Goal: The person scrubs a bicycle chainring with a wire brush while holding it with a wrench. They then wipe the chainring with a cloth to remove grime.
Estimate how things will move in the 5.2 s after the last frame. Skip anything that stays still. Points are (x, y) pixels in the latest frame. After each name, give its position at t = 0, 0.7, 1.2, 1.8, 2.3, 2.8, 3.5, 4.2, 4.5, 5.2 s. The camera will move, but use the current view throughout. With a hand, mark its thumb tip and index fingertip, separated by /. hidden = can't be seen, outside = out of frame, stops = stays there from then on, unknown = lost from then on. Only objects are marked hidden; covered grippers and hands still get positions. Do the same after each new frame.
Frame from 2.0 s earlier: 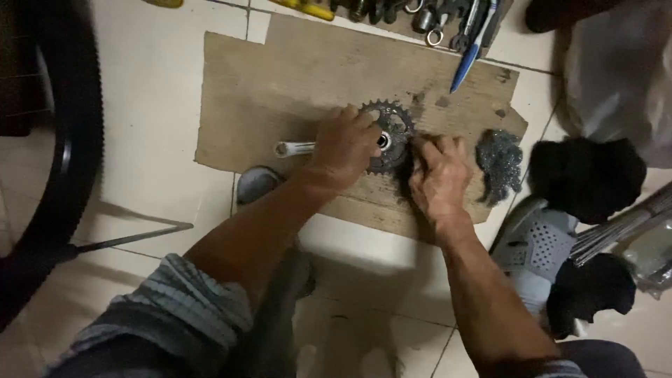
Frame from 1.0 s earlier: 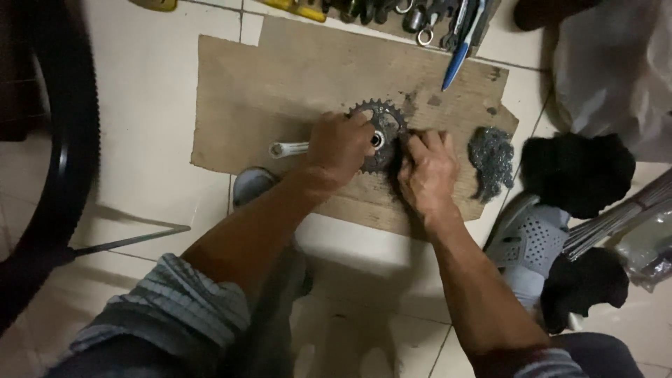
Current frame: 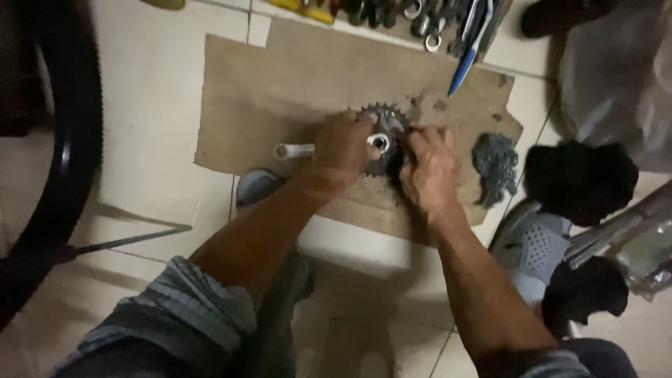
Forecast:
small black-handled metal scraping tool: (406, 148) (408, 137) (418, 137) (402, 142) (408, 146) (408, 135) (411, 150) (415, 140) (416, 143) (409, 142)
right hand: (406, 159)/(412, 155) (413, 155)/(413, 139) (430, 151)/(427, 143) (406, 158)/(402, 145) (413, 162)/(415, 154) (417, 133)/(419, 115) (412, 154)/(410, 152) (411, 142)/(411, 137) (413, 143)/(412, 142) (409, 145)/(411, 148)

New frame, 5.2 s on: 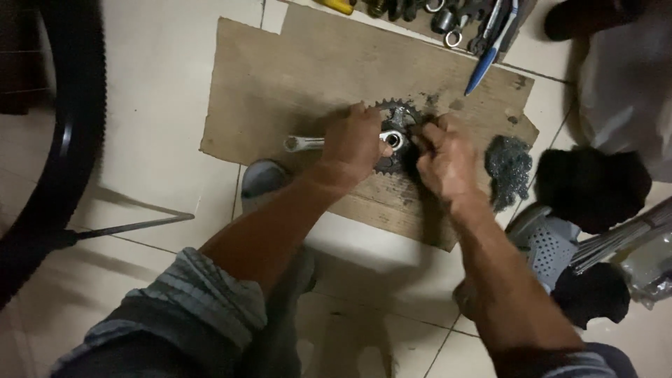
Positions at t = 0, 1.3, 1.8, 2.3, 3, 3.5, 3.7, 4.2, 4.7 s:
small black-handled metal scraping tool: (422, 139) (431, 140) (439, 160) (429, 163) (434, 163) (434, 163) (432, 158) (432, 161) (427, 162)
left hand: (387, 146)/(373, 118) (390, 144)/(375, 117) (388, 151)/(384, 128) (396, 155)/(386, 137) (398, 158)/(388, 135) stops
right hand: (422, 142)/(424, 146) (430, 142)/(427, 137) (435, 166)/(440, 153) (428, 171)/(425, 160) (431, 165)/(425, 156) (430, 162)/(426, 158) (428, 159)/(426, 153) (424, 160)/(424, 155) (420, 159)/(419, 153)

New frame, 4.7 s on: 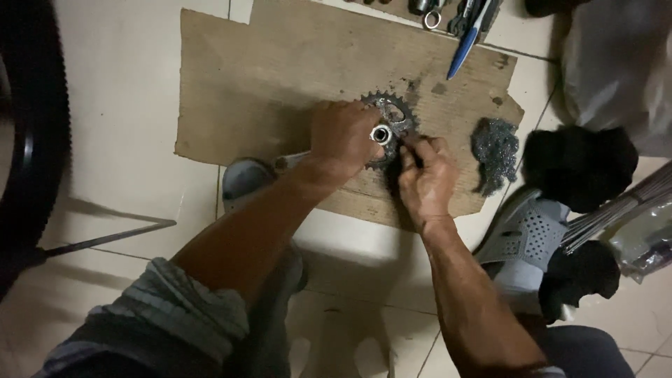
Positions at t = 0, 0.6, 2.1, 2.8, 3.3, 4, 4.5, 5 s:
small black-handled metal scraping tool: (412, 151) (410, 150) (411, 149) (404, 141) (408, 136) (411, 131) (407, 132) (402, 145)
left hand: (380, 148)/(373, 124) (382, 148)/(372, 124) (382, 146)/(370, 128) (378, 148)/(369, 127) (376, 151)/(363, 133) stops
right hand: (404, 149)/(402, 143) (407, 149)/(404, 139) (409, 154)/(407, 149) (403, 147)/(402, 144) (410, 156)/(410, 154) (407, 153)/(408, 142) (396, 166)/(398, 143) (401, 155)/(398, 152)

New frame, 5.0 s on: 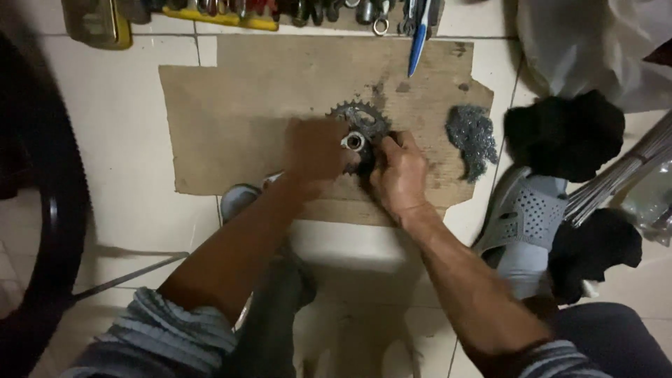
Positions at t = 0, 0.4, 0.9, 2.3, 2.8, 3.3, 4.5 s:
chainring with silver crank arm: (352, 141) (353, 141) (351, 140) (348, 140) (351, 139) (352, 142) (367, 136)
small black-handled metal scraping tool: (382, 147) (382, 149) (385, 145) (372, 135) (440, 154) (453, 186) (417, 149)
left hand: (362, 151)/(338, 144) (357, 156)/(343, 140) (361, 157)/(345, 137) (344, 145)/(334, 145) (356, 161)/(333, 139) (343, 163)/(327, 163) (355, 153)/(339, 154)
right hand: (384, 157)/(380, 154) (380, 157)/(382, 149) (387, 168)/(386, 156) (377, 149)/(371, 137) (443, 170)/(434, 150) (463, 205)/(451, 189) (418, 149)/(416, 139)

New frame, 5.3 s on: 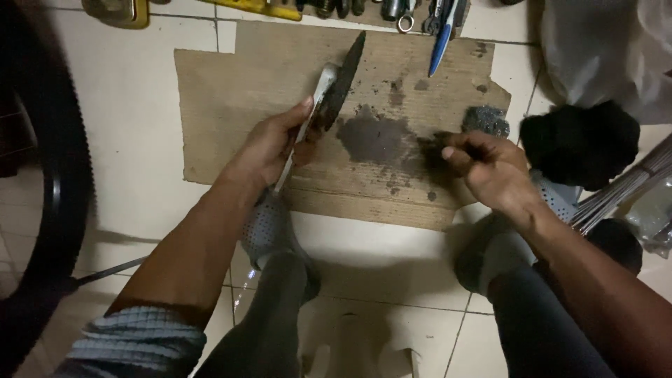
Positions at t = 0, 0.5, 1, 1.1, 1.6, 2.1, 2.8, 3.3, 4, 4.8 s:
chainring with silver crank arm: (332, 92) (379, 147) (362, 142) (365, 142) (368, 139) stops
small black-handled metal scraping tool: (458, 149) (434, 139) (417, 153) (416, 150) (407, 150) (405, 153) (404, 152) (397, 153) (389, 146) (407, 146)
left hand: (317, 103)/(321, 110) (357, 168)/(348, 152) (341, 146)/(342, 131) (345, 144)/(350, 123) (382, 156)/(349, 154) (383, 141)/(364, 165) (390, 136)/(368, 167) (387, 136)/(371, 171) (380, 136)/(357, 149) (387, 131)/(365, 173)
right hand: (440, 146)/(444, 140) (435, 148)/(436, 134) (422, 161)/(416, 147) (424, 159)/(416, 141) (409, 154)/(406, 148) (402, 155)/(401, 150) (402, 156)/(397, 153) (396, 156)/(394, 149) (389, 147)/(386, 140) (402, 145)/(401, 140)

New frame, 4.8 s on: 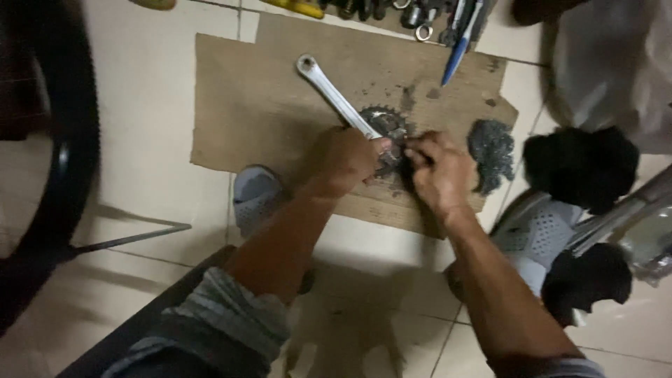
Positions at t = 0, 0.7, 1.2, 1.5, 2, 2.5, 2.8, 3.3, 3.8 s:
left hand: (395, 133)/(369, 172) (390, 135)/(371, 167) (368, 163)/(388, 152) (399, 141)/(375, 172) (396, 143)/(374, 179) (395, 140)/(372, 178) (399, 152)/(370, 183) (401, 137)/(370, 178) (395, 142)/(371, 178)
right hand: (407, 149)/(407, 144) (404, 152)/(402, 148) (415, 154)/(406, 143) (407, 148)/(408, 144) (401, 150)/(401, 145) (399, 145)/(399, 141) (401, 145)/(403, 138) (402, 161)/(404, 161) (406, 168)/(404, 160)

